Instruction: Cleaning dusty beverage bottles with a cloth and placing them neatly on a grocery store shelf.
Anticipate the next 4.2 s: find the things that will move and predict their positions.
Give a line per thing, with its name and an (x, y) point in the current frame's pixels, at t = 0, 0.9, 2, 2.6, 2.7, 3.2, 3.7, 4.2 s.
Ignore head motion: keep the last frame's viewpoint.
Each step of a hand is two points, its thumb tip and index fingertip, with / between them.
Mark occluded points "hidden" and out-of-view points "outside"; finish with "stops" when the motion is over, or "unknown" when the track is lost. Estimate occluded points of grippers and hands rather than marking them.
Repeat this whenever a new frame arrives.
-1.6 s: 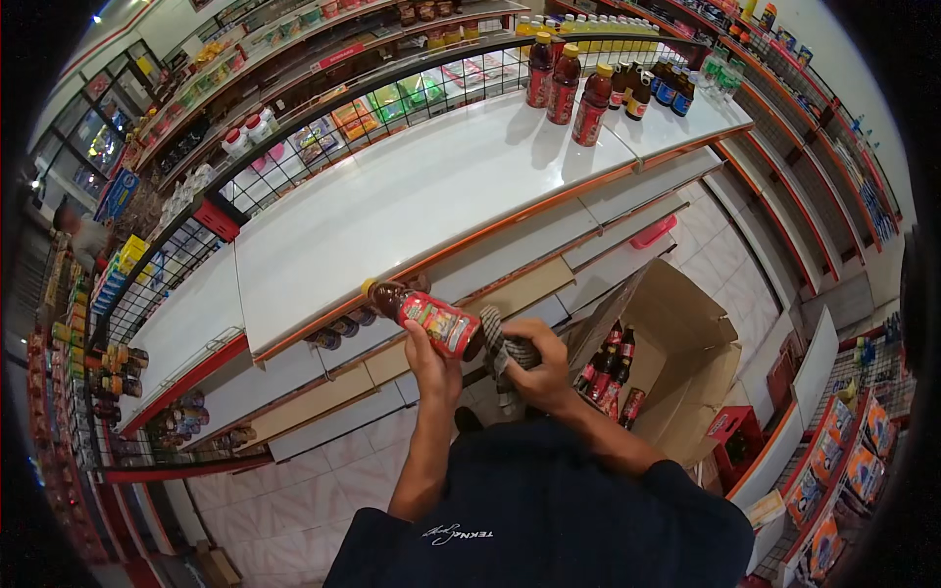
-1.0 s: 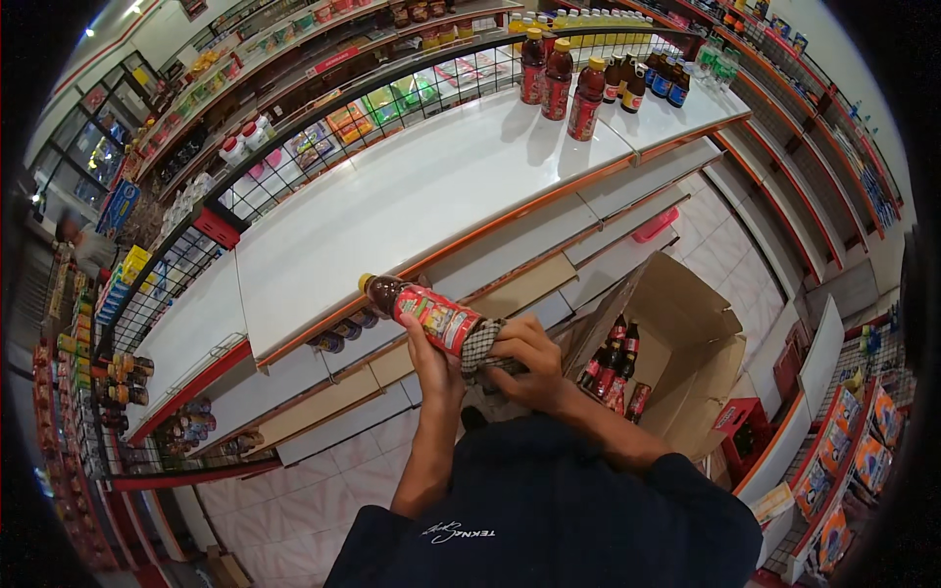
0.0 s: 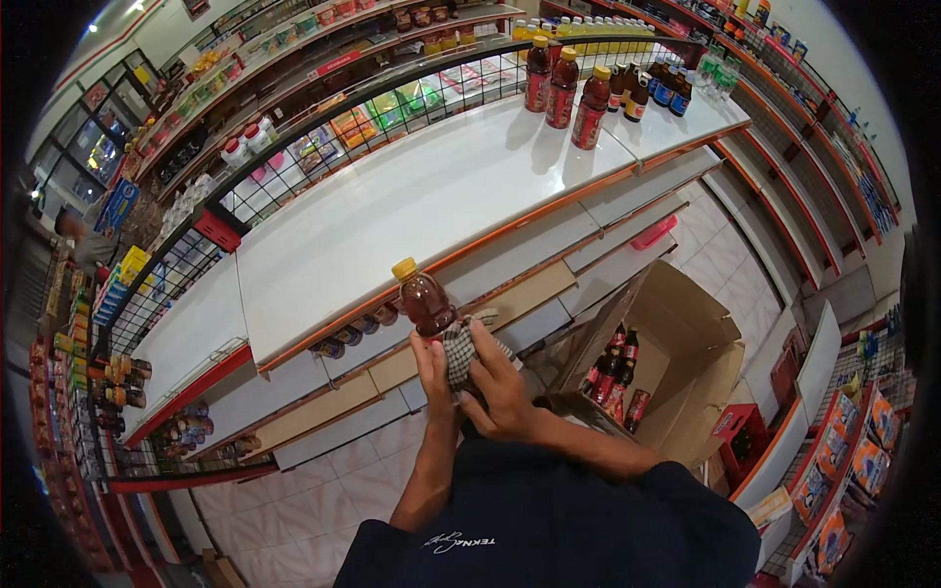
red-labeled tea bottle with yellow cap: (434, 316) (419, 396) (488, 141) (508, 89) (512, 86) stops
checkered cleaning cloth: (468, 351) (429, 335) (507, 191) (520, 174) (520, 173) (514, 168) (520, 162) (538, 240)
left hand: (424, 339)/(425, 313) (443, 400)/(437, 366) (496, 177)/(476, 147) (516, 128)/(500, 117) (520, 124)/(504, 111) (516, 114)/(499, 103) (499, 140)/(486, 133) (510, 251)/(503, 217)
right hand: (464, 388)/(467, 340) (431, 328)/(423, 333) (489, 196)/(501, 168) (506, 165)/(518, 148) (508, 166)/(517, 155) (505, 159)/(512, 151) (514, 148)/(530, 142) (544, 244)/(552, 226)

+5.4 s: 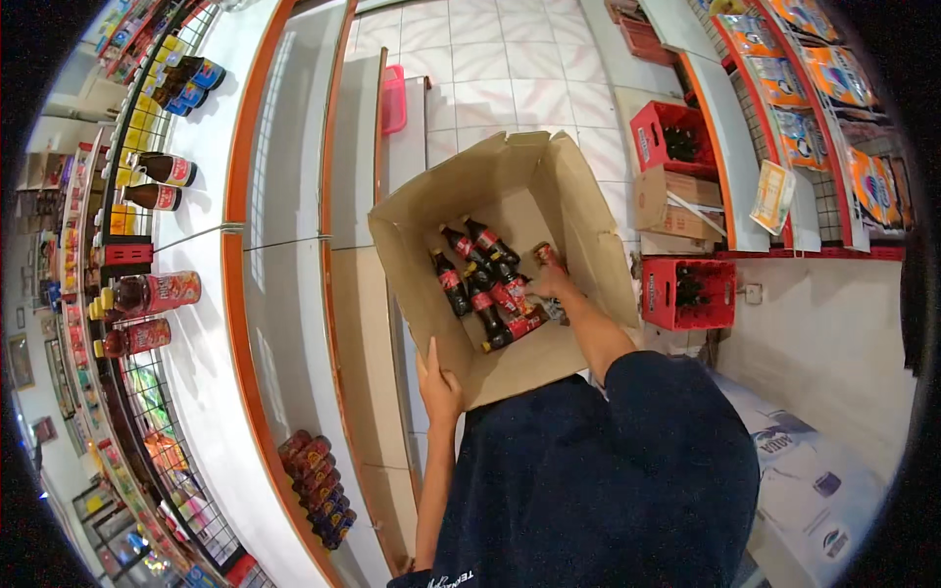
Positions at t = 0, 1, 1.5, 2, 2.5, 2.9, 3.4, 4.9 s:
red-labeled tea bottle with yellow cap: (504, 295) (483, 289) (426, 411) (407, 479) (392, 517) (365, 511) (369, 515) (314, 506)
checkered cleaning cloth: (551, 306) (532, 319) (460, 349) (348, 495) (348, 518) (316, 526) (300, 508) (303, 540)
left hand: (442, 371)/(432, 337) (462, 358)/(431, 338) (430, 430)/(410, 396) (392, 499)/(383, 466) (382, 531)/(368, 501) (344, 526)/(327, 509) (363, 536)/(337, 510) (314, 538)/(302, 502)
right hand: (518, 286)/(539, 268) (500, 317)/(496, 282) (439, 356)/(434, 327) (353, 495)/(330, 477) (327, 516)/(331, 504) (347, 531)/(312, 515) (296, 509)/(276, 494) (333, 545)/(291, 539)

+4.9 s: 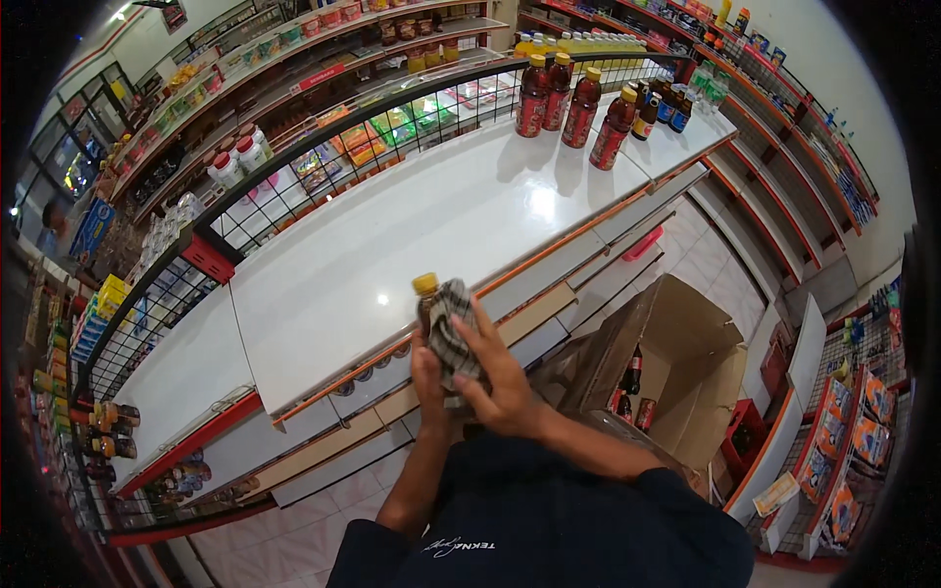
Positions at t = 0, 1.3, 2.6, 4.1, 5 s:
red-labeled tea bottle with yellow cap: (440, 335) (401, 369) (471, 393) (450, 349) (448, 346)
checkered cleaning cloth: (454, 334) (441, 392) (458, 352) (475, 358) (473, 358)
left hand: (414, 350)/(430, 319) (385, 389)/(395, 343) (437, 383)/(454, 351) (438, 378)/(441, 342) (434, 367)/(445, 342)
right hand: (462, 375)/(457, 317) (454, 425)/(446, 372) (466, 376)/(464, 317) (473, 369)/(488, 293) (476, 386)/(475, 334)

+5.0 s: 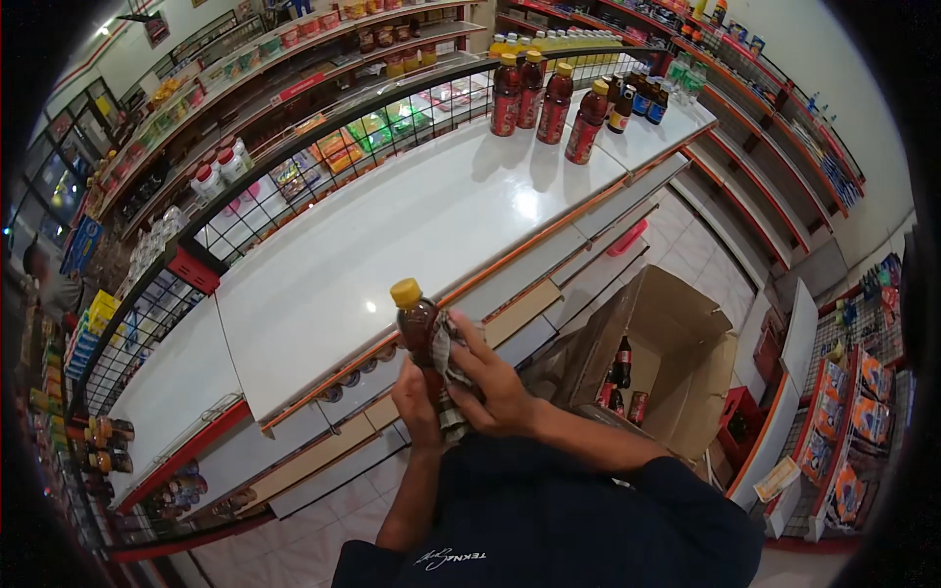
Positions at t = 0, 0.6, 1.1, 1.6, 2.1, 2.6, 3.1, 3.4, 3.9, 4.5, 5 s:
red-labeled tea bottle with yellow cap: (426, 347) (385, 363) (382, 353) (389, 348) (378, 353) (410, 337) (450, 236) (480, 193) (523, 153) (515, 125) (515, 120)
checkered cleaning cloth: (448, 357) (417, 373) (459, 320) (480, 335) (445, 359) (483, 347) (480, 307) (499, 255) (525, 206) (518, 194) (515, 191)
left hand: (413, 368)/(423, 344) (393, 382)/(389, 359) (383, 365)/(376, 339) (367, 369)/(370, 335) (385, 373)/(383, 332) (378, 339)/(405, 306) (471, 264)/(428, 242) (488, 225)/(450, 199) (512, 199)/(496, 150) (505, 167)/(494, 150) (508, 166)/(491, 154)
right hand: (454, 385)/(449, 332) (428, 398)/(410, 350) (457, 323)/(459, 287) (471, 352)/(477, 319) (446, 387)/(435, 334) (478, 350)/(475, 335) (464, 318)/(476, 253) (486, 262)/(495, 211) (519, 201)/(525, 166) (511, 188)/(521, 169) (511, 180)/(521, 176)

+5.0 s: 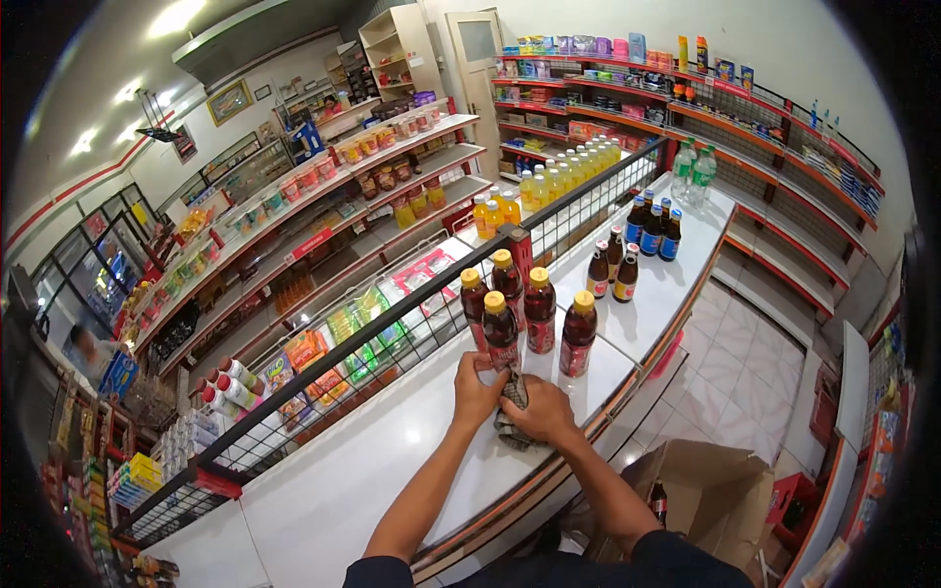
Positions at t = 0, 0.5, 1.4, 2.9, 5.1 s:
red-labeled tea bottle with yellow cap: hidden hidden (658, 563) (638, 530) outside
checkered cleaning cloth: (512, 410) (507, 429) outside (647, 554) (616, 556)
left hand: (506, 373)/(487, 361) (496, 396)/(493, 381) (611, 565)/(631, 544) (612, 567)/(615, 546) outside
right hand: (504, 402)/(519, 387) (505, 433)/(519, 415) (674, 565)/(678, 563) (642, 551)/(646, 518) (602, 564)/(606, 540)

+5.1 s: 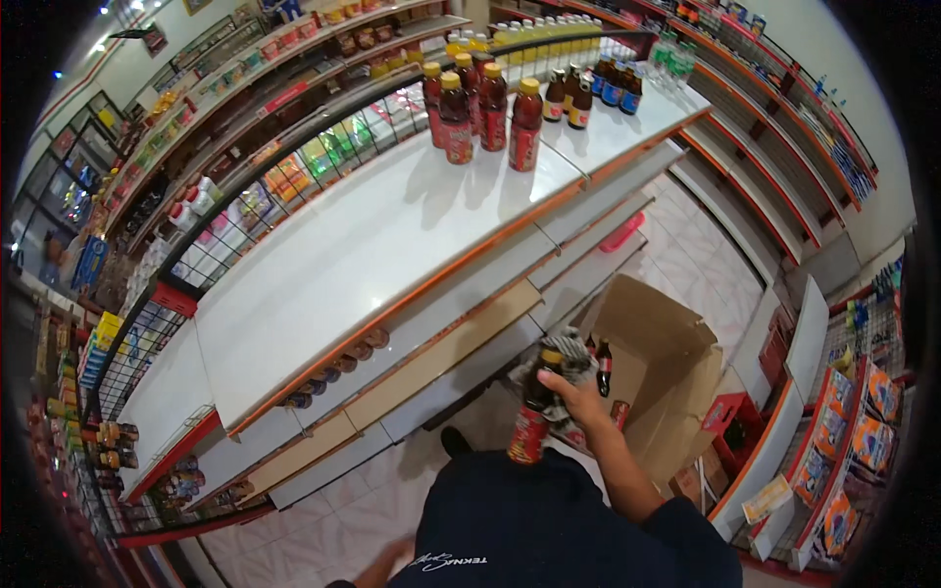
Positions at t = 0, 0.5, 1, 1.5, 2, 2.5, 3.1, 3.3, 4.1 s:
red-labeled tea bottle with yellow cap: (535, 409) (546, 413) (541, 412) (517, 417) (458, 390) (444, 453) (435, 429) (432, 428) (421, 441)
checkered cleaning cloth: (556, 367) (573, 366) (560, 363) (535, 365) (512, 312) (405, 423) (438, 392) (436, 383) (439, 353)
left hand: (426, 513)/(426, 507) (422, 514)/(421, 509) (434, 531)/(433, 527) (443, 490)/(434, 491) (491, 419)/(454, 379) (456, 449)/(444, 416) (460, 447)/(439, 417) (445, 439)/(432, 407) (415, 453)/(431, 419)
right hand: (541, 372)/(546, 350) (552, 377)/(555, 357) (546, 375)/(548, 359) (514, 383)/(514, 361) (512, 301)/(510, 290) (440, 425)/(400, 401) (425, 367)/(430, 366) (435, 349)/(431, 358) (433, 332)/(399, 350)

